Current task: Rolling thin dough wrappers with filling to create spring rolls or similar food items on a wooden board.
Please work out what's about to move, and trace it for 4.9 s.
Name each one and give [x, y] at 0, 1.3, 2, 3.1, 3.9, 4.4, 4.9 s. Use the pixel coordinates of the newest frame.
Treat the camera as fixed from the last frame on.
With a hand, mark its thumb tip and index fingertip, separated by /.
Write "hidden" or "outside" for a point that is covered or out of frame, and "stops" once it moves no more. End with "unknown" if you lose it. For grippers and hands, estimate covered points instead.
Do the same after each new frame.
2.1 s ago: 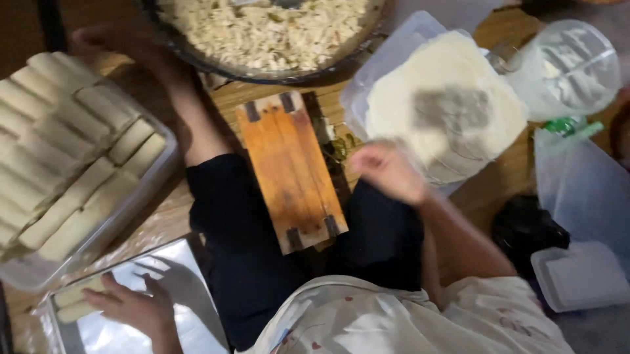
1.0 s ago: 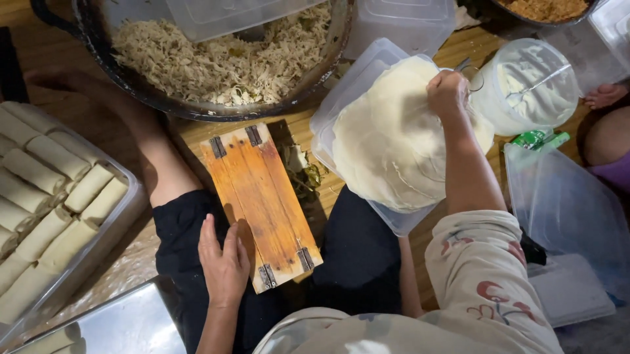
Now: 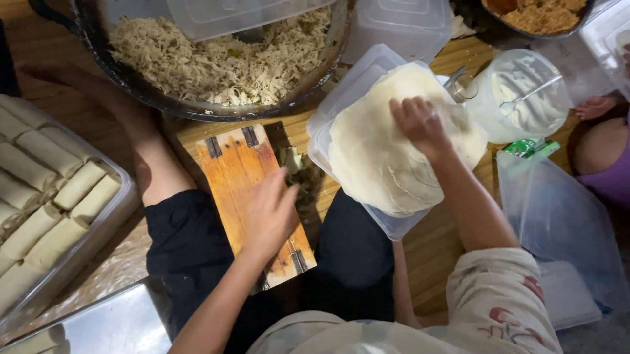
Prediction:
thin dough wrapper for a spring roll: [406, 133] [302, 259] [173, 301] [200, 175] [211, 217] [186, 212] [186, 212]
left hand: [300, 186]/[288, 164] [276, 228]/[283, 222] [182, 269]/[154, 262] [168, 195]/[184, 166] [219, 271]/[204, 227] [205, 256]/[179, 220] [199, 251]/[173, 220]
right hand: [392, 107]/[398, 108] [332, 200]/[331, 201] [217, 253]/[199, 249] [242, 178]/[232, 171] [259, 252]/[246, 223] [216, 73]/[213, 71] [222, 78]/[218, 70]

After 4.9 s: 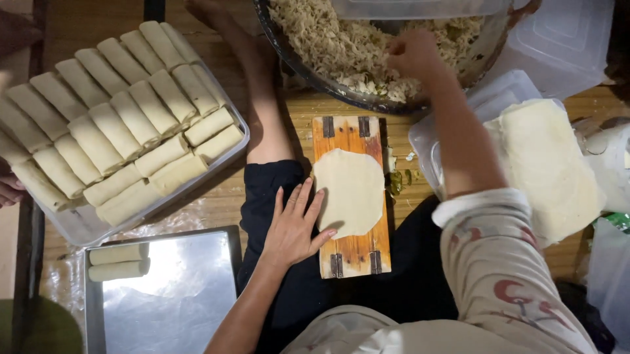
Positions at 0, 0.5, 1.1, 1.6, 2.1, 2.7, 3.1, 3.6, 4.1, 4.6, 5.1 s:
portion of shredded chicken filling: hidden hidden [388, 61] [341, 205] [348, 202] [345, 204] [341, 197] [341, 197] [345, 206] [348, 210] [350, 205]
small green leaf: hidden hidden hidden [346, 212] [354, 211] [384, 191] hidden hidden hidden hidden hidden
left hand: [335, 229]/[320, 190] [336, 229]/[320, 192] [336, 230]/[318, 195] [330, 220]/[315, 192] [323, 213]/[320, 198] [341, 222]/[341, 196] [336, 212]/[337, 178] [326, 202]/[326, 178] [332, 212]/[332, 202] [344, 217]/[342, 213] [341, 194]/[341, 201]
right hand: [393, 63]/[393, 54] [388, 81]/[378, 72] [386, 72]/[382, 56] [343, 211]/[338, 199] [351, 225]/[353, 205] [389, 192]/[388, 185] [391, 93]/[388, 86] [378, 71]/[379, 68] [355, 210]/[353, 208] [355, 211]/[352, 211] [361, 200]/[356, 197]

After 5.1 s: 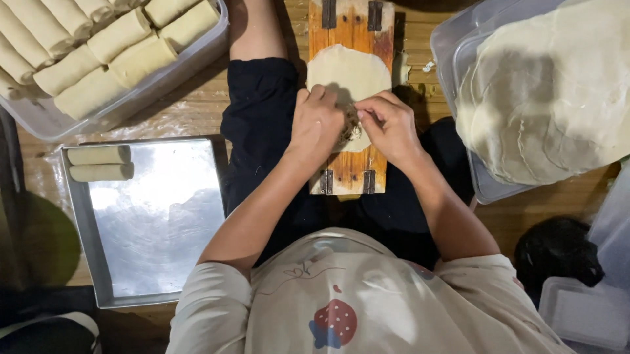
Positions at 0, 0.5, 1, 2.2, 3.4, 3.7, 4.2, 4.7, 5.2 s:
left hand: [338, 107]/[338, 114] [343, 124]/[341, 123] [329, 123]/[334, 118] [339, 143]/[343, 116] [334, 139]/[336, 134] [336, 124]/[332, 130] [321, 110]/[326, 107] [366, 153]/[362, 118] [365, 144]/[366, 120]
right hand: [361, 114]/[355, 109] [359, 117]/[356, 118] [368, 121]/[363, 121] [351, 143]/[349, 117] [363, 135]/[363, 132] [366, 122]/[362, 119] [362, 122]/[365, 103] [365, 120]/[368, 103] [372, 167]/[378, 145]

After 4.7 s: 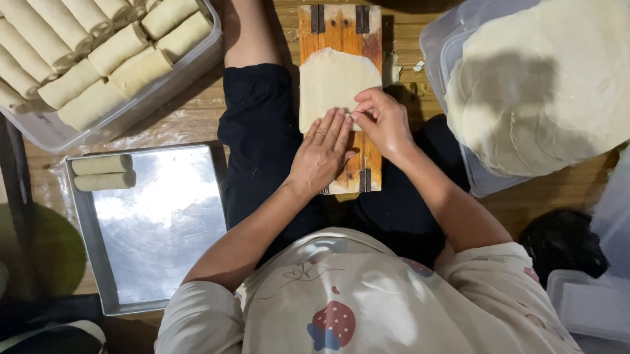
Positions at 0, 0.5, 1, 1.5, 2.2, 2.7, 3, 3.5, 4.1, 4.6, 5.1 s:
thin dough wrapper for a spring roll: [339, 90] [335, 91] [319, 90] [318, 88] [322, 90] [333, 90] [333, 89] [333, 91] [315, 94] [310, 93] [320, 95]
hinged wooden board: [342, 99] [337, 98] [332, 99] [329, 99] [329, 100] [335, 99] [335, 100] [335, 100] [328, 101] [327, 101] [338, 102]
left hand: [356, 151]/[349, 117] [355, 142]/[354, 118] [336, 139]/[341, 112] [334, 127]/[336, 105] [340, 92]/[340, 95] [339, 92]/[335, 95] [333, 93]/[330, 98] [339, 97]/[338, 94] [315, 138]/[291, 123] [290, 123]/[285, 127] [323, 121]/[321, 117]
right hand: [353, 118]/[355, 102] [362, 165]/[368, 143] [341, 171]/[357, 142] [350, 167]/[365, 135] [351, 168]/[368, 135] [357, 144]/[356, 120] [354, 144]/[352, 121] [358, 63]/[356, 60] [316, 128]/[316, 120] [306, 123]/[313, 118] [300, 89]/[311, 68]

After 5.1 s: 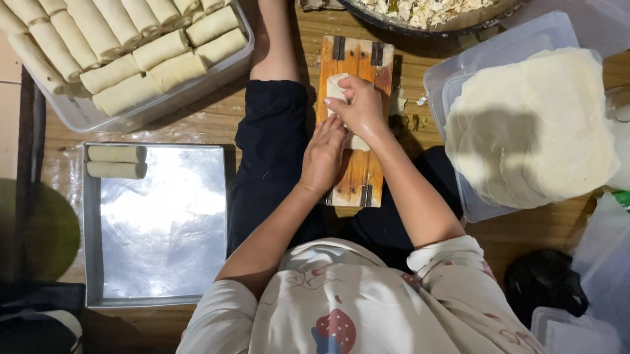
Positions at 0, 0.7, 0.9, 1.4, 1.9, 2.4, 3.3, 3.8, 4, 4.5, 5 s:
thin dough wrapper for a spring roll: [345, 112] [347, 111] [356, 110] [363, 106] [362, 104] [363, 99] [366, 83] [371, 70] [370, 77] [359, 120] [356, 130]
left hand: [348, 135]/[347, 132] [359, 142]/[347, 130] [361, 141]/[352, 130] [359, 146]/[359, 132] [349, 120]/[350, 117] [353, 127]/[351, 104] [359, 73]/[355, 63] [360, 85]/[362, 60] [360, 81]/[357, 62] [357, 141]/[357, 98] [348, 131]/[353, 119]
right hand: [327, 104]/[339, 87] [339, 100]/[344, 96] [375, 95]/[378, 89] [364, 149]/[367, 133] [378, 125]/[372, 122] [371, 126]/[373, 113] [378, 84]/[379, 81] [370, 88]/[373, 66] [375, 83]/[374, 72] [349, 144]/[366, 101] [358, 139]/[353, 120]

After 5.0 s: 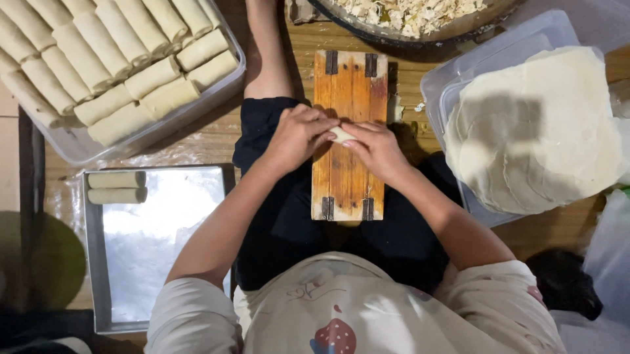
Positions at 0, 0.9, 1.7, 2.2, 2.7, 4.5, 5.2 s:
thin dough wrapper for a spring roll: [342, 136] [194, 228] [89, 238] [143, 232] stops
thin round dough wrapper: hidden hidden hidden [571, 147] [571, 144] [592, 129] [555, 157]
left hand: [333, 137]/[337, 125] [205, 212]/[200, 207] [88, 230]/[90, 239] [147, 207]/[133, 205] [430, 224]/[449, 213] [455, 195]/[466, 182] [517, 141]/[521, 136]
right hand: [345, 144]/[339, 126] [243, 220]/[228, 193] [263, 230]/[252, 212] [349, 225]/[342, 212] outside [583, 83]/[577, 81] [548, 143]/[568, 115]

